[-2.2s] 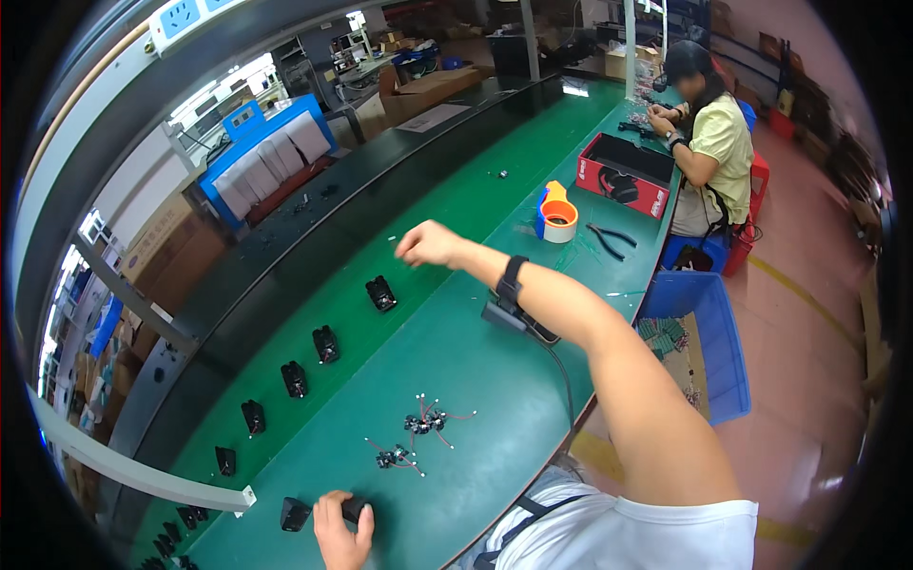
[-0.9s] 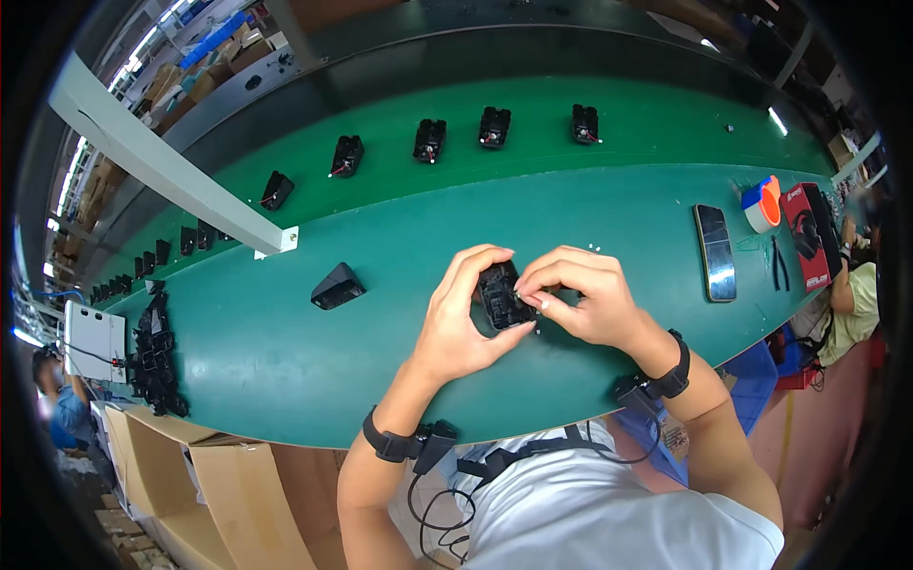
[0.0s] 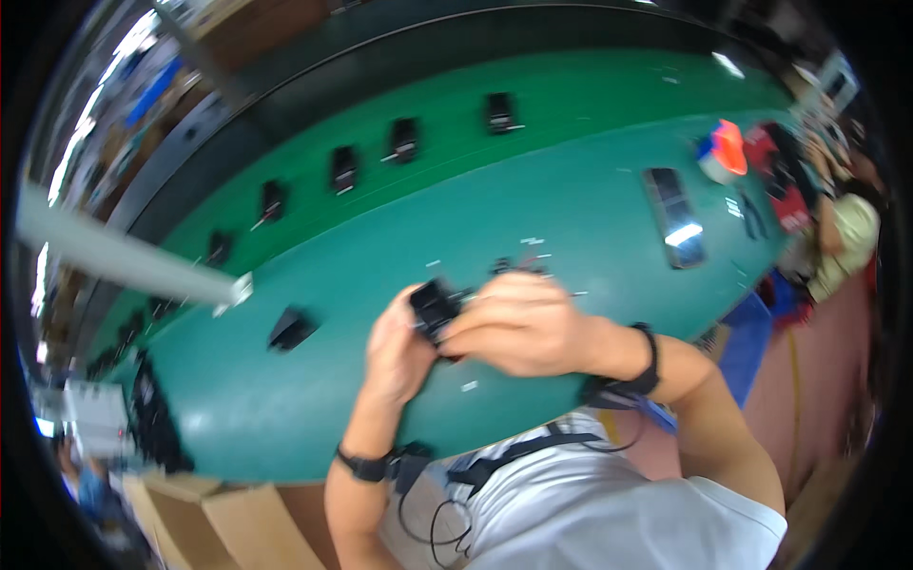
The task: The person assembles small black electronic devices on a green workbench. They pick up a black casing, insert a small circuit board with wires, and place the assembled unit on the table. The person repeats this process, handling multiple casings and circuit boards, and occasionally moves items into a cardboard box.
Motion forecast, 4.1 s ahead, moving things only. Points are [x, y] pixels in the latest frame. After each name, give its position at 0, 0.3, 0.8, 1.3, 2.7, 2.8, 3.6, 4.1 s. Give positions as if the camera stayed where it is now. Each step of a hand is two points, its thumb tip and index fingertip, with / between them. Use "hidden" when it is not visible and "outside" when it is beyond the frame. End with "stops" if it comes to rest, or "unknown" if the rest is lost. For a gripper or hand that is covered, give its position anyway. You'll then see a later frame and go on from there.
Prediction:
black plastic casing: [435, 312] [399, 324] [392, 326] [399, 330] [508, 112] [507, 110] [474, 118] [474, 118]
left hand: [395, 310]/[426, 287] [352, 309]/[401, 302] [339, 319]/[384, 298] [354, 318]/[392, 294] [310, 294]/[296, 282] [306, 297]/[293, 286] [244, 317]/[231, 318] [258, 307]/[238, 295]
right hand: [466, 349]/[456, 345] [432, 351]/[431, 343] [428, 367]/[414, 341] [430, 369]/[421, 345] [511, 135]/[507, 114] [512, 129]/[509, 107] [609, 73]/[634, 54] [627, 71]/[633, 71]

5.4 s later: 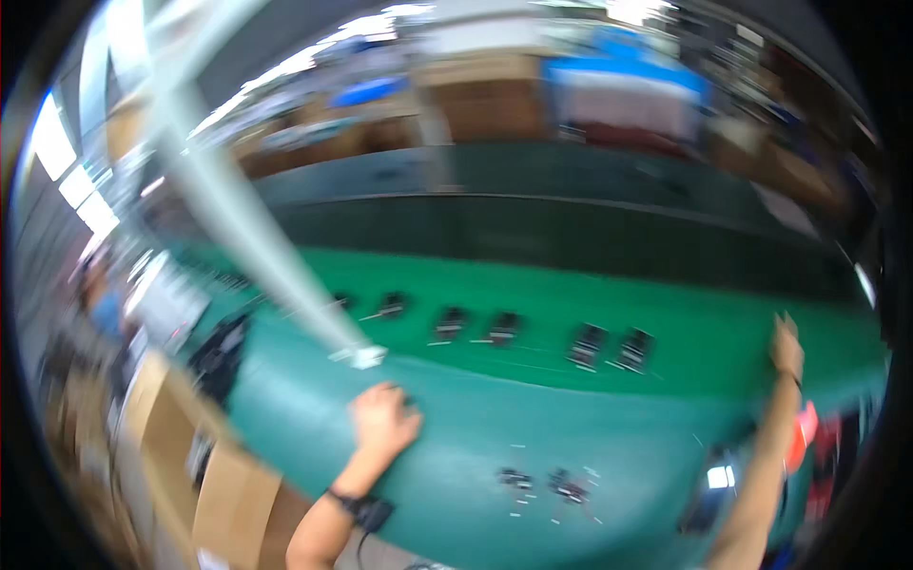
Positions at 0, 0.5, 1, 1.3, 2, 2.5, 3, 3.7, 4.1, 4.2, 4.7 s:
black plastic casing: hidden hidden [471, 384] [470, 369] [460, 362] [438, 385] [416, 407] [434, 430] [488, 420] [488, 409] [497, 406]
smartphone: [713, 487] hidden hidden hidden hidden [735, 473] [721, 485] [741, 495] stops
left hand: [409, 411]/[402, 398] [443, 387]/[433, 373] [485, 390]/[471, 379] [489, 373]/[477, 367] [476, 364]/[472, 363] [459, 399]/[457, 395] [423, 397]/[423, 401] [440, 407]/[441, 410] [495, 401]/[508, 387] [498, 400]/[503, 376] [500, 430]/[506, 372]

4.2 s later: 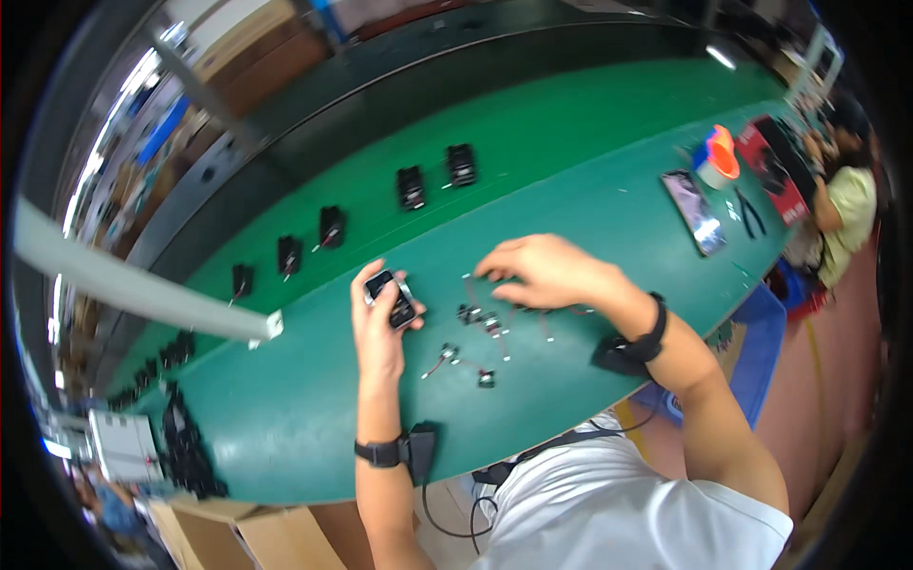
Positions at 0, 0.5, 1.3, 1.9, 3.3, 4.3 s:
black plastic casing: [391, 299] [392, 294] [418, 290] [412, 290] [413, 290] [433, 299]
small circuit board with wires: hidden [476, 308] [451, 302] [448, 286] [441, 298] [448, 305]
left hand: [391, 283]/[381, 263] [421, 312]/[381, 259] [439, 315]/[392, 263] [428, 318]/[396, 266] [422, 321]/[410, 268] [479, 330]/[423, 268]
right hand: [502, 294]/[485, 272] [471, 328]/[453, 295] [451, 288]/[453, 282] [448, 292]/[443, 271] [452, 299]/[445, 288] [455, 306]/[453, 298]

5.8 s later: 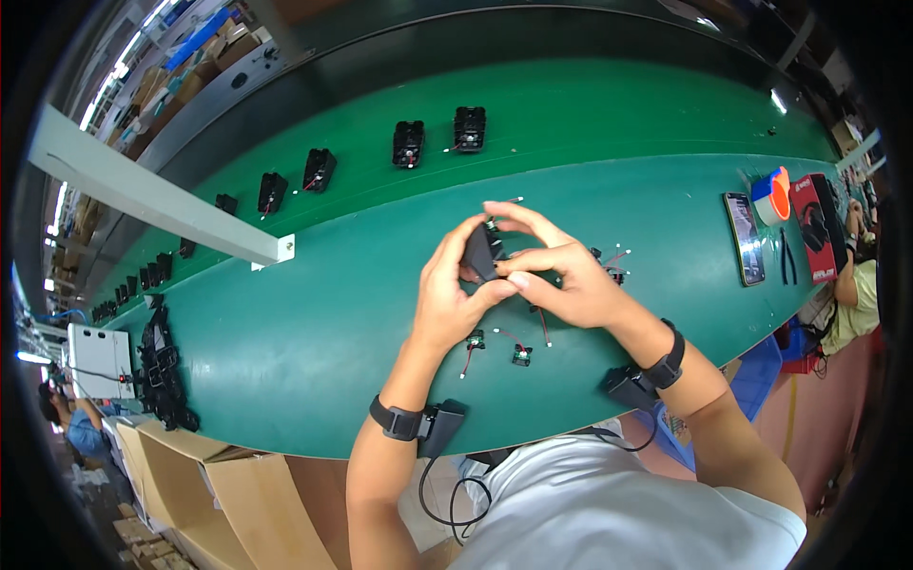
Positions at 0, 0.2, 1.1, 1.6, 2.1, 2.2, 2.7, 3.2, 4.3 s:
black plastic casing: [482, 252] [490, 250] [589, 107] [588, 111] [543, 124] stops
large bunch of black casings: [163, 370] [163, 370] [163, 370] [163, 370] [163, 370] [163, 370] [171, 359] [179, 360] [219, 356]
left hand: [517, 286]/[478, 215] [523, 283]/[483, 210] [295, 263]/[271, 242] [201, 409]/[160, 402] [149, 388]/[140, 395] [145, 381]/[134, 384] [155, 371]/[137, 362] [180, 374]/[152, 354] [224, 367]/[189, 335]
right hand: [512, 292]/[495, 270] [514, 301]/[497, 267] [595, 132]/[589, 114] [579, 119]/[569, 92] [173, 338]/[157, 314] [171, 327]/[154, 301] [163, 323]/[148, 291] [156, 351]/[148, 328] [203, 342]/[190, 324]

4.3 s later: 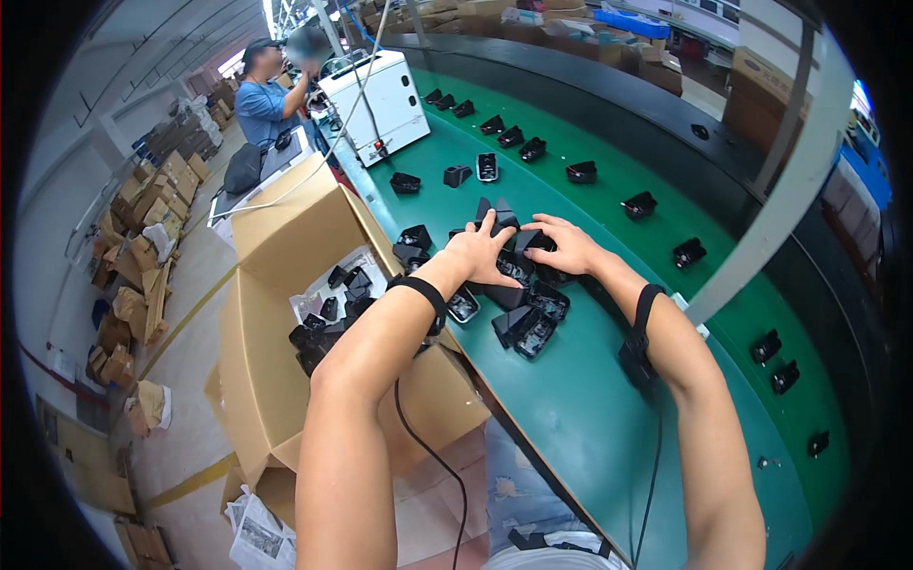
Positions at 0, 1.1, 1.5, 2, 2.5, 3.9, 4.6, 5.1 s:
large bunch of black casings: [518, 278] [572, 329] [636, 392] [708, 452] [698, 456] stops
small bunch of black casings: [417, 249] [417, 249] [417, 249] [417, 249] [450, 273] [482, 287] [564, 337] [594, 402]
few black casings: hidden hidden [636, 293] [636, 293] [620, 283] [608, 280] [637, 323] [669, 389]
left hand: [517, 292]/[512, 228] [562, 327]/[552, 279] [631, 397]/[634, 355] [688, 441]/[702, 405] [454, 303]/[428, 224] [533, 307]/[490, 278] [591, 345]/[566, 317] [589, 323]/[572, 284]
right hand: [529, 257]/[526, 226] [551, 380]/[574, 320] [625, 454]/[646, 397] [706, 492]/[717, 447] [599, 307]/[592, 241] [606, 317]/[599, 280] [630, 359]/[624, 317] [694, 417]/[689, 382]

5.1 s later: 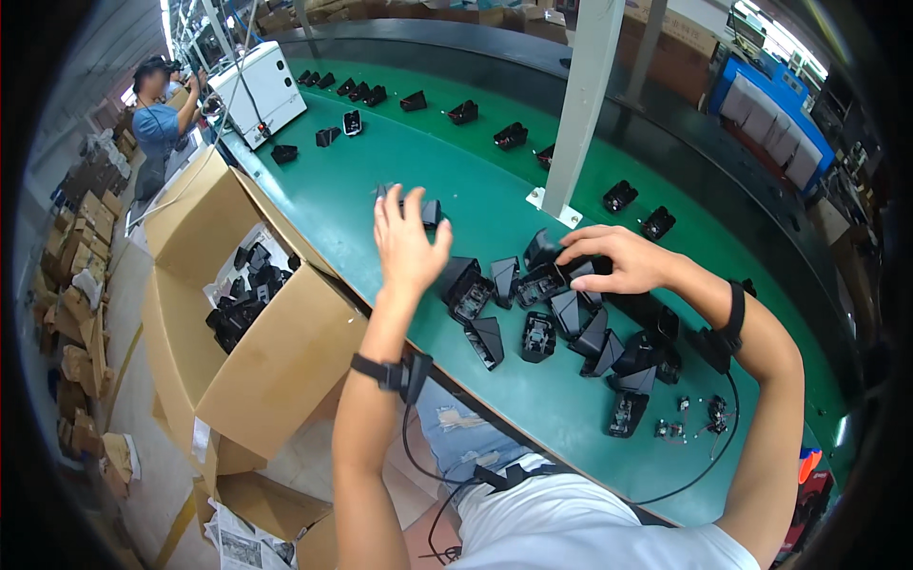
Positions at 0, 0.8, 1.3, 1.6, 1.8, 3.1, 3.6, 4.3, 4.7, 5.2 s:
left hand: [449, 227]/[423, 194] [423, 233]/[411, 190] [339, 178]/[321, 150] [475, 295]/[455, 240] [502, 328]/[478, 271] [126, 46]/[87, 55] [488, 326]/[463, 277] [497, 353]/[496, 320] [502, 351]/[495, 316] [271, 189]/[173, 119]
right hand: [580, 289]/[565, 259] [746, 354]/[742, 337] [760, 389]/[763, 370] [751, 389]/[758, 368] [752, 389]/[754, 373] [759, 383]/[753, 378] [760, 376]/[754, 379] stops

